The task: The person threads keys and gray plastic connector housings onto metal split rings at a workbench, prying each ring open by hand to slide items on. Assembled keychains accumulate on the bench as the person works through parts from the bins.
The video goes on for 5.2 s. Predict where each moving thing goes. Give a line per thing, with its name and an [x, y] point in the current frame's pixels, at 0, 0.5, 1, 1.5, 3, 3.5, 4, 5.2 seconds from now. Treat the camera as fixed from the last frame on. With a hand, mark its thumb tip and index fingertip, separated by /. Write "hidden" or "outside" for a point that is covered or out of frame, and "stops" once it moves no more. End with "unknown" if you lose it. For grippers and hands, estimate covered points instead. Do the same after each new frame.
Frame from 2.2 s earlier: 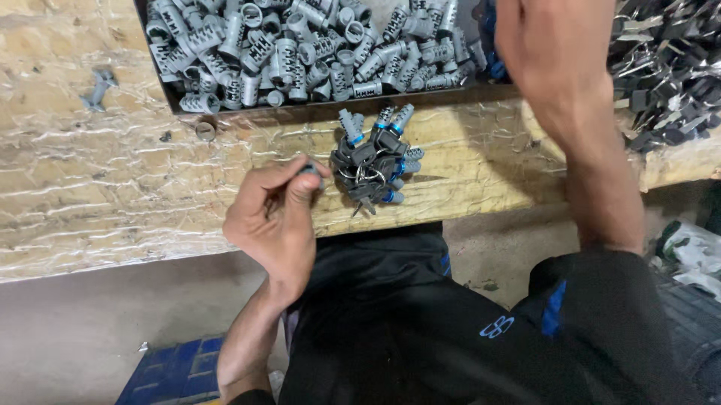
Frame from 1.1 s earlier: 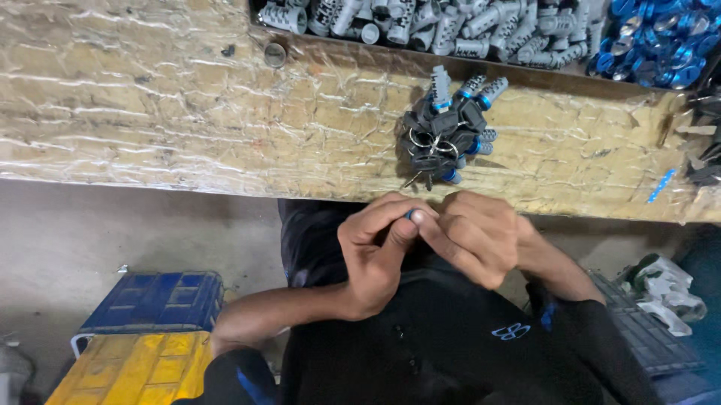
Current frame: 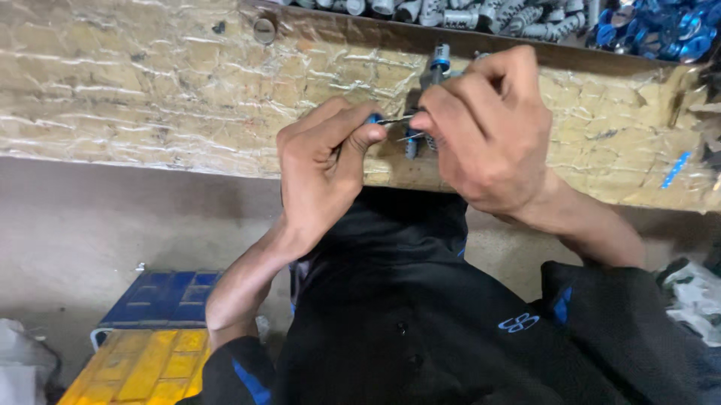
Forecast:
bunch of black keys with gray cylinders: [434, 99] [441, 86] [435, 116] [438, 112] [449, 105] stops
left hand: [382, 130]/[382, 115] [371, 139]/[380, 116] [374, 124]/[362, 104] [410, 156]/[400, 140] [405, 99]/[395, 104] [379, 71]/[374, 85] [442, 127]/[440, 123] [376, 114]/[373, 103]
right hand: [405, 109]/[425, 93] [384, 130]/[394, 112] [436, 175]/[455, 141] [479, 116]/[487, 100] outside unknown

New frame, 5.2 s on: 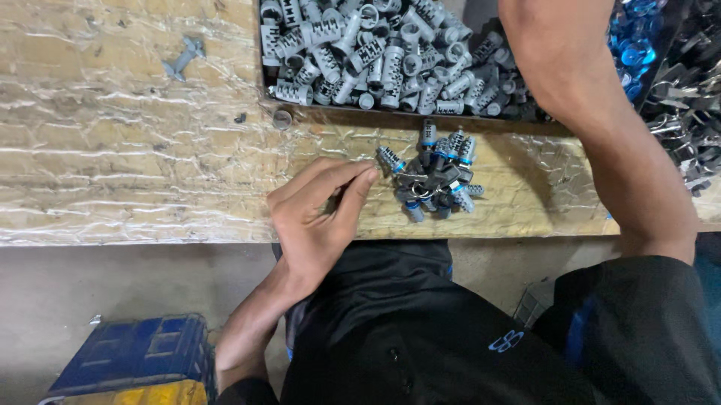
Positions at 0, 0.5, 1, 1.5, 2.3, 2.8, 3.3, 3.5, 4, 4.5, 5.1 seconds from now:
tiny metal piece: hidden hidden [473, 213] [468, 210] hidden hidden hidden hidden [370, 149] [445, 186] [449, 185]
left hand: [368, 172]/[365, 163] [370, 183]/[373, 184] [462, 215]/[466, 209] [458, 208]/[454, 211] [390, 171]/[389, 171] [379, 155]/[375, 154] [384, 165]/[381, 161] [384, 161]/[381, 158] [368, 148]/[374, 150] [432, 182]/[443, 178] [434, 187]/[445, 181]
right hand: [498, 4]/[506, 2] [523, 134]/[514, 134] [488, 209]/[471, 206] [480, 205]/[464, 204] unknown

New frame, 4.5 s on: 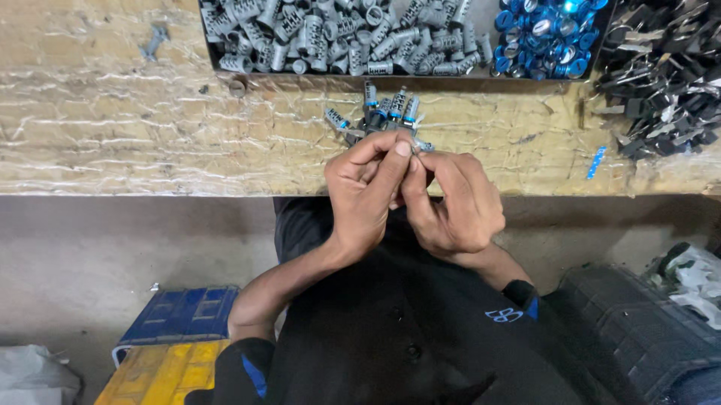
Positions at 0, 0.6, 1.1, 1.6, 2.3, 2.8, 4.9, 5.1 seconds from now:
tiny metal piece: [413, 151] [407, 148] [379, 140] [376, 122] [427, 175] [413, 157] hidden hidden
gray slotted cylinder: hidden hidden hidden hidden [437, 174] [421, 165] [358, 162] [369, 173]
left hand: [400, 148]/[411, 144] [398, 151]/[410, 146] [368, 141]/[380, 145] [366, 115]/[377, 123] [416, 165]/[423, 178] [406, 154]/[401, 166] [351, 159]/[350, 148] [371, 168]/[370, 153]
right hand: [418, 157]/[429, 154] [413, 158]/[426, 144] outside/[483, 17] outside [437, 179]/[438, 161] [428, 165]/[415, 149] unknown

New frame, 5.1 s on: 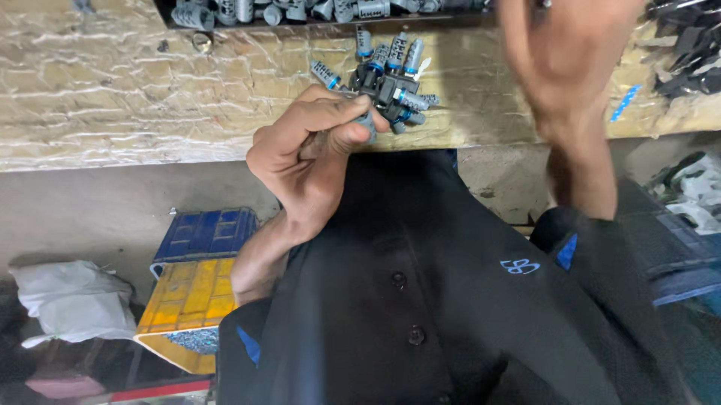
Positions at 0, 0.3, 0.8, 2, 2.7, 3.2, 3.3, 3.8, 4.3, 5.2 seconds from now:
bunch of black keys with gray cylinders: [385, 85] [385, 85] [385, 85] [405, 111] [417, 188] [449, 120] [444, 118] [437, 113] [439, 115] [405, 92]
gray slotted cylinder: [365, 126] [395, 135] [380, 153] [375, 117] hidden hidden hidden hidden hidden hidden
small blue cap: hidden [403, 130] [382, 151] [384, 115] hidden hidden hidden hidden hidden hidden
left hand: [367, 120]/[365, 103] [392, 139]/[387, 128] [383, 161]/[392, 150] [385, 131]/[387, 108] [333, 159]/[435, 106] [342, 119]/[428, 65] [352, 117]/[420, 64] [352, 113]/[407, 60] [352, 95]/[404, 57] [380, 114]/[389, 99]
right hand: outside [402, 131]/[408, 120] [373, 162]/[386, 151] [434, 115]/[429, 116] [552, 86]/[531, 89] [565, 11]/[525, 13] [596, 9]/[509, 25] [584, 7]/[505, 54] [554, 1]/[489, 61] [500, 34]/[457, 50]

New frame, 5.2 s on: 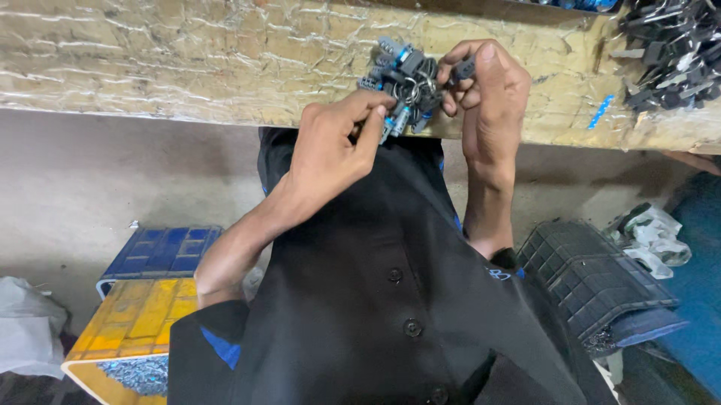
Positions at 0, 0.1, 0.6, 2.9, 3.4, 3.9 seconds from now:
bunch of black keys with gray cylinders: [408, 85] [418, 76] [439, 70] [409, 59] stops
left hand: [380, 110]/[390, 95] [390, 103]/[394, 85] [416, 105]/[409, 85] [328, 69]/[330, 67] [350, 62]/[353, 66] [383, 53]/[386, 61]
right hand: [494, 44]/[453, 61] [495, 43]/[457, 51] [527, 27]/[526, 35] unknown

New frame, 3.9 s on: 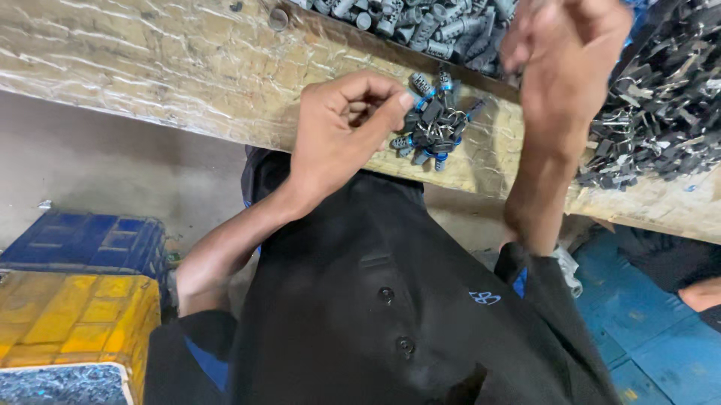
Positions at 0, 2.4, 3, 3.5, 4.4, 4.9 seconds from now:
tiny metal piece: hidden [338, 77] [405, 126] [404, 134] [405, 121] [441, 126]
left hand: [404, 103]/[404, 109] [334, 77]/[345, 89] [394, 121]/[407, 128] [391, 128]/[404, 129] [396, 117]/[399, 126] [431, 113]/[439, 135]
right hand: [525, 21]/[524, 23] [421, 80]/[446, 68] [407, 133]/[426, 132] [404, 138]/[426, 136] [534, 49]/[531, 52] [482, 112]/[494, 98]

